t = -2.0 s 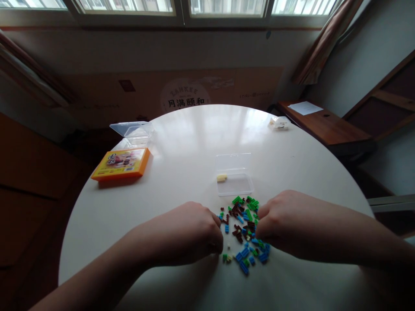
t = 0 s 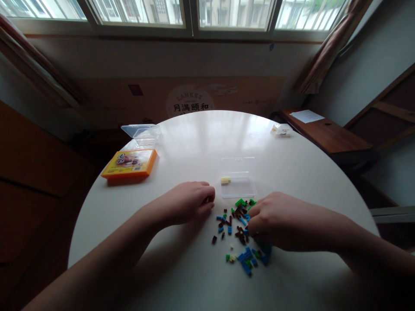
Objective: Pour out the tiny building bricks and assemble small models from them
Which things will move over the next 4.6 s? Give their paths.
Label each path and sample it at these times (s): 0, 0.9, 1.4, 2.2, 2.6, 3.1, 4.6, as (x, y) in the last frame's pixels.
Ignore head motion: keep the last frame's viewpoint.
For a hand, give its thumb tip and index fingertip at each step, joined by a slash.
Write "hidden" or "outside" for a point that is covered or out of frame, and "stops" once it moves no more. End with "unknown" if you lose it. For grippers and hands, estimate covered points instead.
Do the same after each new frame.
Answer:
tiny cream brick: hidden hidden (250, 186) (237, 186) (236, 188) (231, 184) (231, 183)
left hand: (212, 205)/(207, 208) (213, 201)/(217, 203) (215, 201)/(218, 204) (216, 193)/(226, 192) stops
right hand: (261, 231)/(268, 241) (254, 237)/(263, 243) (254, 189)/(252, 190) (242, 186)/(239, 189) (241, 183)/(233, 184) (237, 184)/(233, 186) (240, 184)/(229, 184)

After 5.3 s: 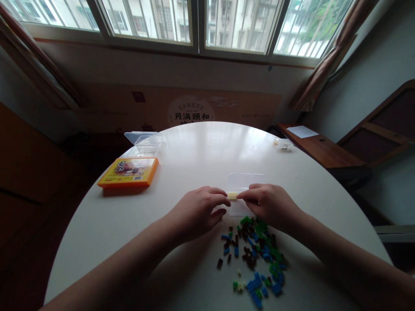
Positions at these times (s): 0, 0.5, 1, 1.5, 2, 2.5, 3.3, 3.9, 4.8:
tiny cream brick: (221, 219) (221, 219) (221, 219) (221, 219) (221, 219) (222, 222) (230, 218) (238, 216) (232, 208)
left hand: (223, 211)/(231, 209) (220, 208)/(227, 202) (215, 219)/(223, 222) (214, 218)/(221, 220) (216, 220)/(222, 223) (217, 222)/(223, 226) (221, 237)/(228, 240) (236, 218)/(241, 220) (231, 211)/(235, 212)
right hand: (246, 200)/(234, 198) (248, 200)/(236, 198) (252, 237)/(245, 243) (264, 248)/(275, 258) (263, 258)/(262, 270) (268, 251)/(260, 258) (261, 253)/(268, 259) (252, 215)/(248, 214) (252, 205)/(248, 206)

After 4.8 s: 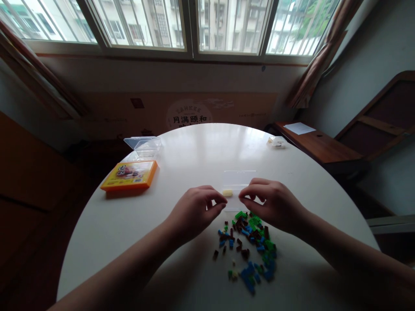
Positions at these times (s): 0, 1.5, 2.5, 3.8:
left hand: (224, 206)/(228, 207) (220, 206)/(226, 206) (221, 207)/(226, 206) (218, 226)/(225, 230)
right hand: (243, 200)/(240, 201) (239, 198)/(234, 201) (238, 198)/(233, 199) (243, 216)/(237, 219)

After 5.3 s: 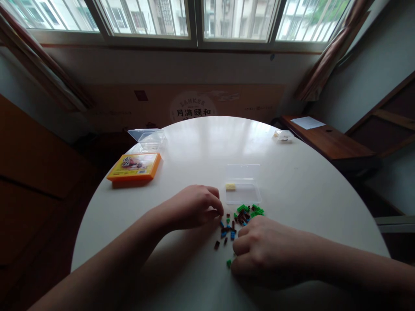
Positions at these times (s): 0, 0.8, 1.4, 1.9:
left hand: (215, 215)/(222, 221) (215, 212)/(221, 216) (213, 213)/(218, 216) (217, 208)/(222, 201)
right hand: (243, 268)/(254, 271) (239, 265)/(251, 267) (245, 188)/(244, 189) (242, 191)/(241, 193)

